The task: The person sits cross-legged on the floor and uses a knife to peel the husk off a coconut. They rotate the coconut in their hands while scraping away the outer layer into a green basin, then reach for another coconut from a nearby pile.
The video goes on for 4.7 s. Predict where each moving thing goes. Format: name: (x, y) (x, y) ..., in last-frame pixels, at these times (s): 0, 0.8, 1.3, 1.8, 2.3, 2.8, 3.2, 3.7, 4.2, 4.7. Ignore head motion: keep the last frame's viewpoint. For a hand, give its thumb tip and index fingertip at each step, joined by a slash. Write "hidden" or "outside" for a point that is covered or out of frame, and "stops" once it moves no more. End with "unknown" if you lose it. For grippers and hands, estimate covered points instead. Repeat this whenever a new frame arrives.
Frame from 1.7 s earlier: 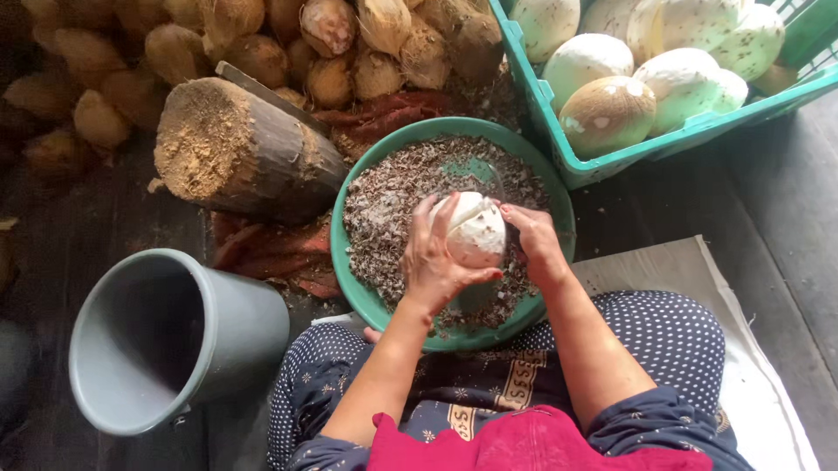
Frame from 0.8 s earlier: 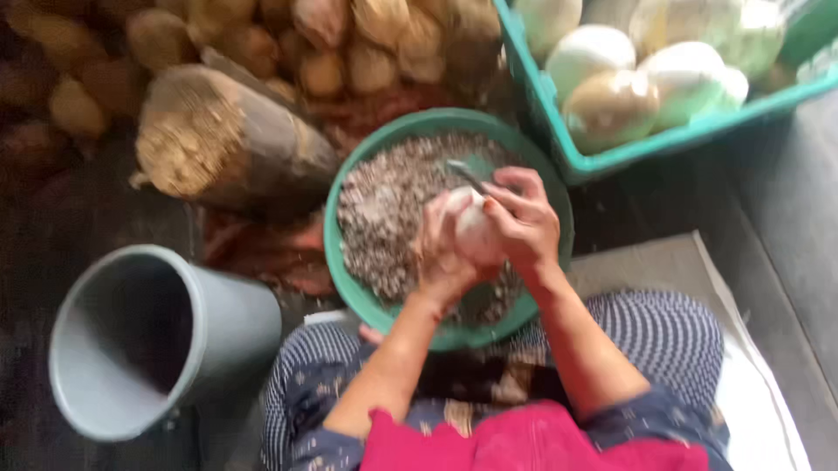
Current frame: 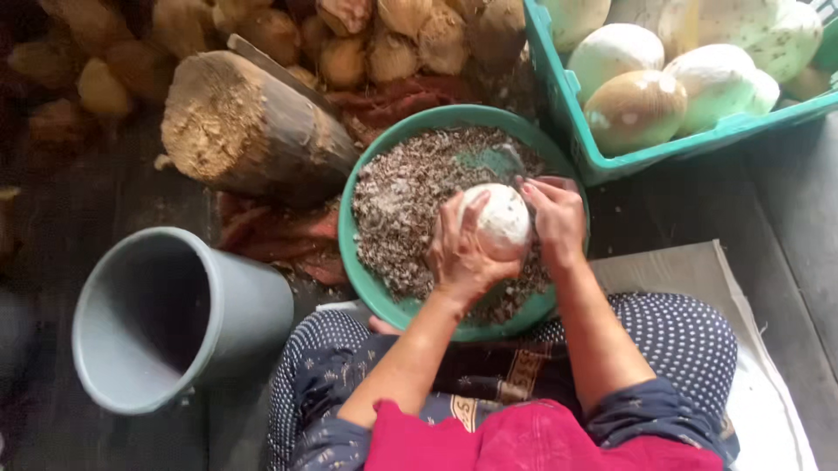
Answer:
curved peeling knife: (520, 173) (484, 207) (546, 217) (549, 220) (529, 201) (519, 184) (544, 190) (539, 203) (540, 180) (495, 199)
left hand: (518, 261)/(487, 196) (500, 235)/(482, 199) (517, 263)/(473, 198) (521, 267)/(465, 186) (525, 270)/(483, 191) (532, 255)/(499, 190) (524, 265)/(482, 188) (533, 270)/(498, 185) (526, 258)/(504, 186) (524, 235)/(509, 185)
right hand: (525, 184)/(525, 176) (493, 224)/(488, 209) (543, 227)/(537, 212) (550, 206)/(539, 199) (528, 213)/(527, 207) (525, 211)/(524, 195) (535, 205)/(527, 193) (538, 213)/(534, 211) (540, 202)/(534, 189) (509, 219)/(505, 202)

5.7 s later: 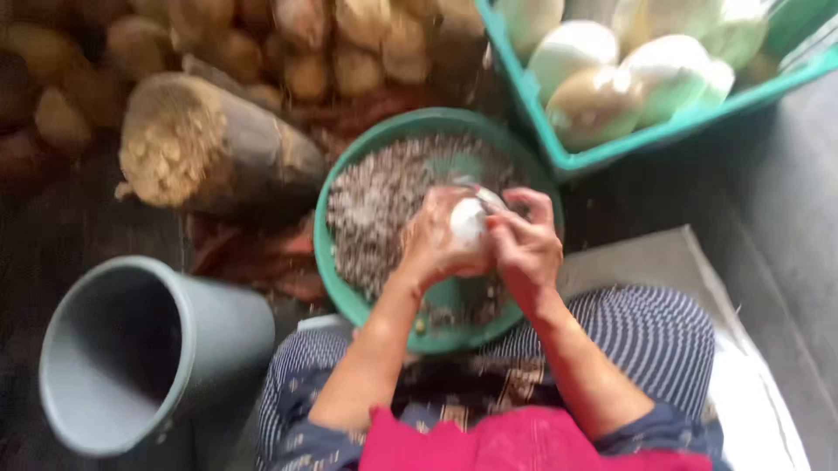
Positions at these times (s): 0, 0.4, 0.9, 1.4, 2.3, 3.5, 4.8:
white peeled coconut: (473, 224) (484, 236) (481, 225) (485, 226) (475, 223) (488, 222) (489, 232)
curved peeling knife: (484, 199) (514, 213) (500, 190) (507, 189) (477, 192) (461, 208) (507, 188)
left hand: (498, 248)/(478, 198) (496, 289)/(485, 187) (505, 266)/(481, 192) (502, 266)/(485, 191) (494, 268)/(477, 190) (498, 250)/(472, 207) (519, 267)/(487, 198)
right hand: (492, 220)/(490, 204) (505, 217)/(497, 215) (509, 218)/(503, 213) (512, 201)/(511, 198) (488, 208)/(484, 187) (480, 226)/(477, 219) (510, 200)/(511, 192)

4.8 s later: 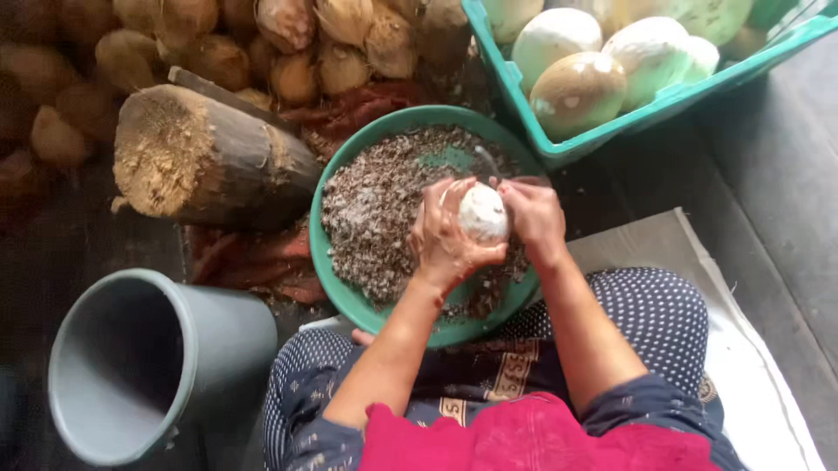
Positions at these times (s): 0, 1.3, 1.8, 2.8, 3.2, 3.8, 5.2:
white peeled coconut: (477, 217) (474, 203) (472, 204) (467, 203) (464, 217) (470, 216) (471, 214)
curved peeling knife: (494, 171) (456, 203) (519, 182) (512, 175) (502, 181) (500, 161) (503, 169)
left hand: (508, 251)/(472, 183) (487, 221)/(462, 182) (504, 246)/(459, 174) (485, 246)/(444, 169) (477, 262)/(434, 180) (495, 256)/(463, 183) (490, 263)/(460, 183)
right hand: (498, 184)/(498, 175) (474, 214)/(466, 203) (521, 184)/(507, 169) (504, 192)/(503, 181) (497, 193)/(496, 185) (501, 179)/(498, 165) (494, 176)/(485, 173)

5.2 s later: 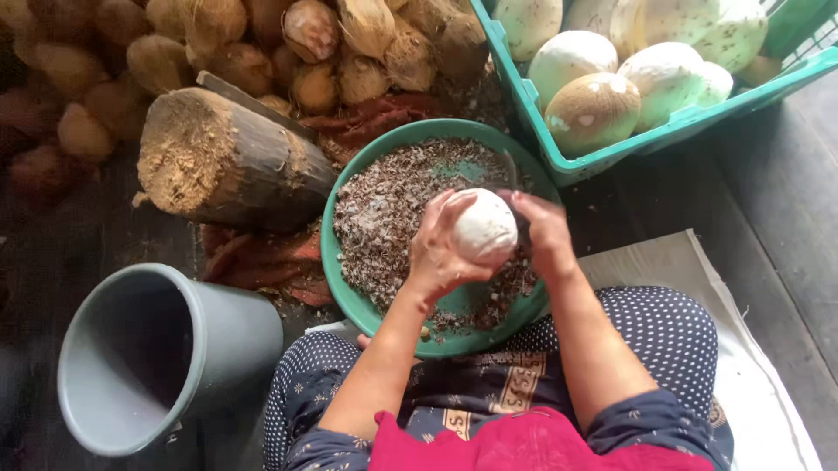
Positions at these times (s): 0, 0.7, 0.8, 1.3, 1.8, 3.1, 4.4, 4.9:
curved peeling knife: (513, 186) (510, 191) (508, 194) (507, 198) (507, 196) (505, 195) (504, 177) (438, 221)
left hand: (498, 277)/(470, 197) (506, 272)/(474, 195) (506, 273)/(472, 198) (503, 272)/(471, 199) (503, 270)/(468, 199) (507, 268)/(469, 199) (501, 275)/(470, 198) (480, 254)/(464, 205)
right hand: (504, 192)/(495, 188) (499, 201)/(495, 194) (498, 200)/(492, 193) (499, 205)/(491, 202) (496, 203)/(488, 199) (498, 205)/(489, 201) (503, 193)/(495, 185) (462, 233)/(455, 217)

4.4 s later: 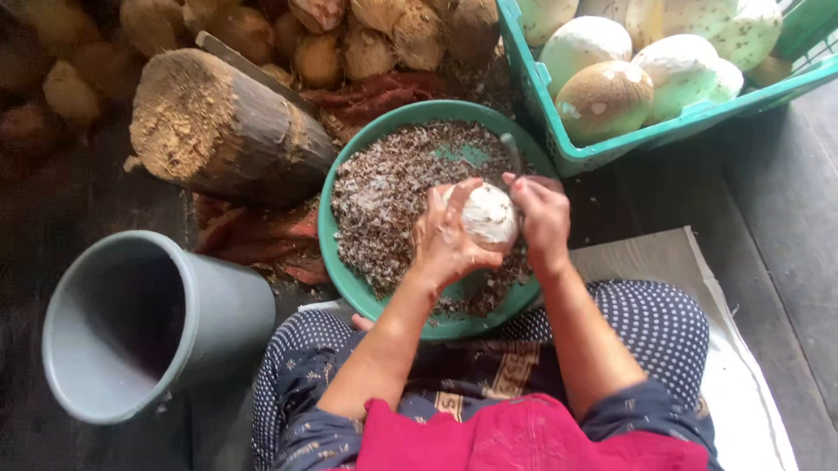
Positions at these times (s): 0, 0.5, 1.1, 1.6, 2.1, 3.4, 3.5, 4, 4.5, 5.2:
white peeled coconut: (482, 218) (484, 215) (482, 212) (485, 215) (486, 211) (474, 234) stops
curved peeling knife: (515, 165) (446, 205) (484, 176) (510, 169) (524, 175) (495, 189) (494, 205) (497, 204) (508, 215) (505, 219)
left hand: (505, 263)/(479, 183) (484, 241)/(472, 191) (505, 254)/(483, 182) (501, 266)/(491, 183) (506, 265)/(459, 171) (494, 277)/(470, 200) (488, 284)/(473, 202) (488, 281)/(457, 202) (496, 283)/(454, 196) (503, 294)/(454, 197)
right hand: (513, 181)/(504, 173) (469, 218)/(464, 202) (497, 204)/(496, 190) (512, 188)/(514, 178) (521, 187)/(518, 184) (497, 206)/(490, 202) (494, 214)/(483, 211) (490, 215)/(487, 204) (499, 207)/(494, 203) (496, 212)/(493, 209)

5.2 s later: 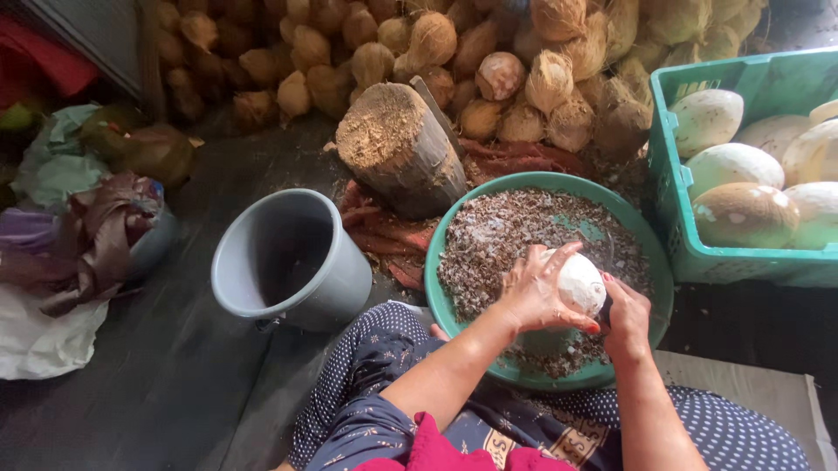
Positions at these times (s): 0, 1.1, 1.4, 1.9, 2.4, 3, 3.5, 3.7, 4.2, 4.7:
curved peeling knife: (608, 288) (610, 296) (610, 291) (613, 292) (616, 295) (623, 272) (614, 252) (572, 263) (628, 259) (567, 254)
left hand: (600, 332)/(577, 241) (38, 156)/outside (30, 257)/(25, 256) (326, 15)/outside unknown
right hand: (601, 278)/(598, 275) (610, 281)/(603, 276) (611, 278)/(607, 271) (613, 276)/(611, 274) (616, 274)/(612, 270) (624, 265)/(613, 262) (606, 268)/(605, 257) (585, 278)/(585, 263) (615, 263)/(611, 260) (592, 275)/(595, 258)

